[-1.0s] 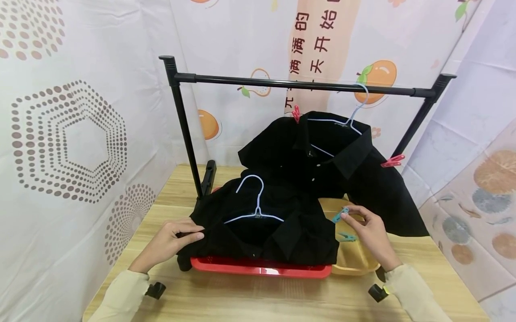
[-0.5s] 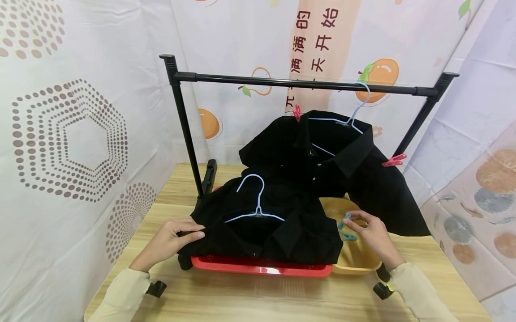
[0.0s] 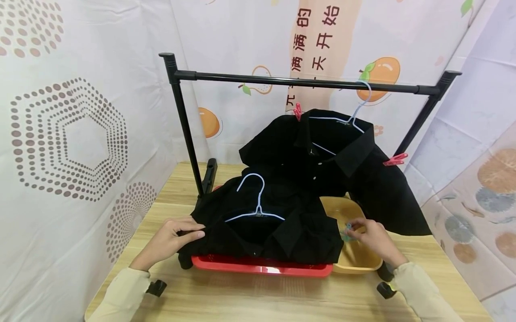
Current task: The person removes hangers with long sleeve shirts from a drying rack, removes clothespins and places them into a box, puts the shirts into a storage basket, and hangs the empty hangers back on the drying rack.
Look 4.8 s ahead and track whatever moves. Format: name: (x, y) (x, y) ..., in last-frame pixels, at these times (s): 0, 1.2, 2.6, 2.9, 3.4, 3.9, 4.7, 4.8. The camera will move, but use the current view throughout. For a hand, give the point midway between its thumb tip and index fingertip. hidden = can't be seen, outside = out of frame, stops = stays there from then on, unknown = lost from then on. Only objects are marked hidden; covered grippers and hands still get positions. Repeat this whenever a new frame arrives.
teal clothespin: (347, 232) (348, 249) hidden hidden hidden hidden hidden hidden
light blue wire hanger: (259, 214) (259, 214) (258, 213) (258, 209) (253, 205) (249, 207) (233, 200) (232, 200)
black collared shirt: (266, 224) (266, 224) (264, 223) (266, 219) (265, 214) stops
left hand: (200, 235) (201, 235) (200, 233) (201, 229) (217, 219) (231, 214) (219, 204) (217, 203)
right hand: (346, 231) (347, 250) (320, 241) (321, 235) (315, 230) (311, 230) (315, 225) (318, 224)

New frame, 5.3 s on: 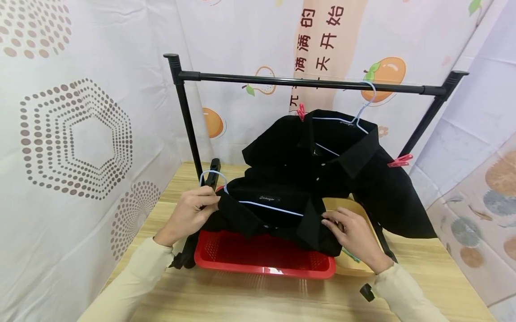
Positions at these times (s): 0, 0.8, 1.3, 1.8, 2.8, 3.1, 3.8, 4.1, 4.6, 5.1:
light blue wire hanger: (230, 201) (228, 197) (229, 199) (240, 205) (240, 205) (241, 206) (256, 205) (269, 201) (280, 198) (289, 195)
black collared shirt: (269, 214) (270, 211) (268, 214) (267, 217) (268, 219) (268, 220) (266, 221) (266, 220) (263, 220) (261, 220)
left hand: (217, 205) (218, 203) (219, 206) (227, 209) (225, 206) (226, 207) (230, 211) (227, 212) (223, 215) (219, 215)
right hand: (324, 223) (324, 219) (314, 226) unknown

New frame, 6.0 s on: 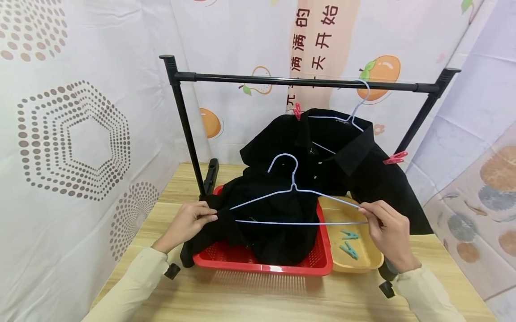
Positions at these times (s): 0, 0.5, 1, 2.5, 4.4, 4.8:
light blue wire hanger: (293, 195) (300, 191) (301, 182) (351, 157) (481, 147) (448, 142)
left hand: (214, 218) (214, 225) (210, 225) (198, 231) stops
right hand: (362, 211) (367, 206) (366, 206) (416, 194) (508, 221) (497, 198)

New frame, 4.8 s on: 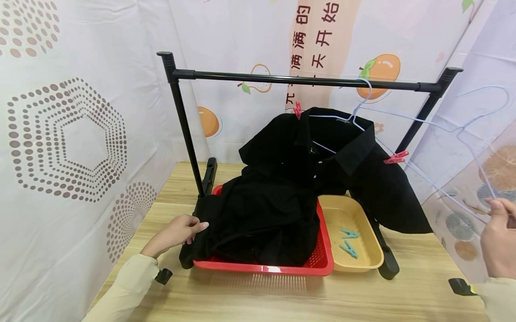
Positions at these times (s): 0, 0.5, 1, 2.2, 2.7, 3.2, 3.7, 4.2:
light blue wire hanger: (450, 141) (424, 126) (412, 120) (393, 131) stops
right hand: (498, 198) (480, 180) (469, 168) (456, 175) (455, 175) (431, 186) (398, 197) (367, 209)

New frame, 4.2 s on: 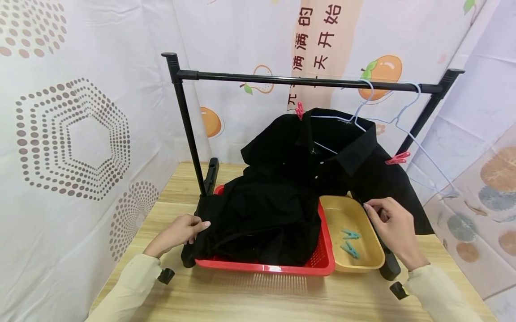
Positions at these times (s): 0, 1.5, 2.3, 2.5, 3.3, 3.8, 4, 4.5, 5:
black collared shirt: (260, 222) (258, 221) (266, 220) (265, 220) (267, 219) (268, 216) (267, 210) (264, 217) (262, 219)
left hand: (199, 231) (199, 223) (236, 241) (226, 226) (217, 188) (213, 175) (215, 166) (224, 220) (224, 200)
right hand: (368, 210) (316, 228) (315, 236) (314, 234) (311, 193) (306, 181) (303, 172) (294, 214) (293, 218)

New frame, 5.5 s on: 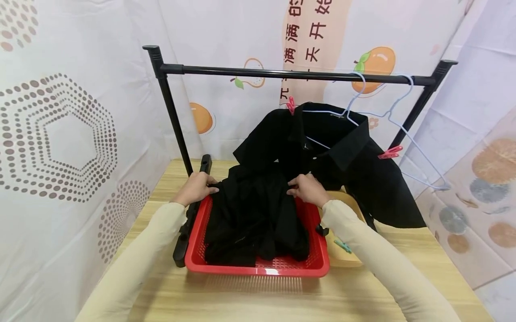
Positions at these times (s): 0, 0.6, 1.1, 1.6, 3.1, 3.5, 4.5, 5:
left hand: (215, 187) (207, 170) (207, 202) (213, 244) (217, 181) (211, 180) (210, 224) (217, 190)
right hand: (286, 188) (289, 177) (298, 201) (302, 249) (284, 183) (296, 180) (295, 224) (289, 188)

